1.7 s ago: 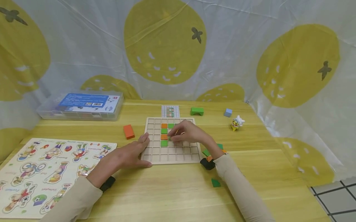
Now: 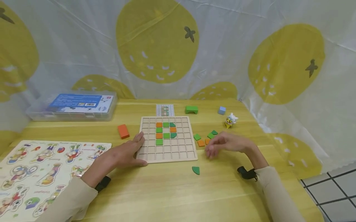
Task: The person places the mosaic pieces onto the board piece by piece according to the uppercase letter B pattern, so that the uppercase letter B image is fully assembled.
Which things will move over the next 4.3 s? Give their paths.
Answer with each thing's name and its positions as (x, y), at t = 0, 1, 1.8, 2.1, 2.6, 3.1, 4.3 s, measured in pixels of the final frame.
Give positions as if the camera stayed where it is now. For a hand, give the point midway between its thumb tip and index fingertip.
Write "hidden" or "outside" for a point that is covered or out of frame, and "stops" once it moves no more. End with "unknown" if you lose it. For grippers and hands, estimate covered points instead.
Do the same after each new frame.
orange square tile: (201, 143) (201, 143) (201, 143) (200, 137) (201, 140) (174, 136) (166, 142)
right hand: (202, 153) (211, 146) (199, 141) (198, 141) (199, 142) (174, 136) (168, 137)

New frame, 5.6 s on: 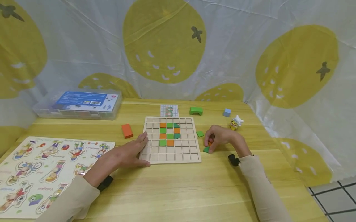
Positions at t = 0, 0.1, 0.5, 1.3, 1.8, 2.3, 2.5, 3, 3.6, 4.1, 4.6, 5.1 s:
dark green quarter-circle tile: (206, 149) (206, 149) (206, 150) (178, 142) stops
orange square tile: (211, 142) (211, 142) (211, 142) (211, 142) (211, 142) (211, 142) (211, 142) (211, 142) (211, 142) (214, 144) (190, 141) (164, 149)
right hand: (205, 150) (205, 150) (205, 151) (174, 144) (175, 144) (184, 139) (198, 137) (208, 135) (210, 141) (211, 145) (186, 140) (160, 148)

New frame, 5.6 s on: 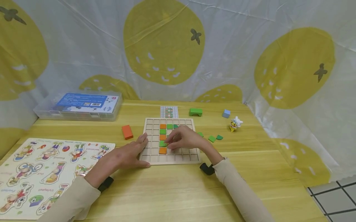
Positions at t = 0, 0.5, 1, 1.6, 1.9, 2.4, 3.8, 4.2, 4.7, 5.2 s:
light green square tile: (212, 139) (212, 139) (212, 139) (210, 140) (188, 146) (163, 158) stops
orange square tile: (209, 149) (209, 149) (209, 149) (209, 149) (209, 149) (209, 149) (209, 149) (209, 149) (209, 149) (195, 148)
right hand: (164, 146) (204, 138) (210, 140) (209, 141) (187, 145) (160, 156) (172, 146) (204, 146) (207, 150) (193, 147)

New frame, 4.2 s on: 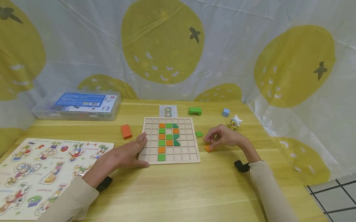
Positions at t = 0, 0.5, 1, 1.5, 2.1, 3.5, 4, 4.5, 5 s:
orange square tile: (208, 148) (208, 148) (194, 148) (170, 156) stops
light green square tile: (199, 134) (199, 134) (199, 134) (199, 134) (199, 134) (200, 135) (180, 149) stops
right hand: (204, 146) (206, 149) (192, 147) (167, 155) (170, 153) (198, 135) (177, 147) (175, 148) (208, 137)

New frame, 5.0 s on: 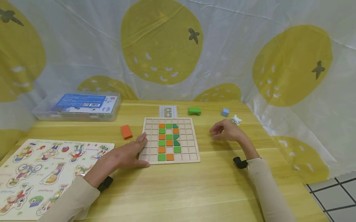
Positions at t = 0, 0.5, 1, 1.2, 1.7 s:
dark green quarter-circle tile: (217, 137) (215, 138) (203, 142) (195, 143) (179, 157)
right hand: (207, 136) (212, 139) (202, 142) (191, 143) (174, 155)

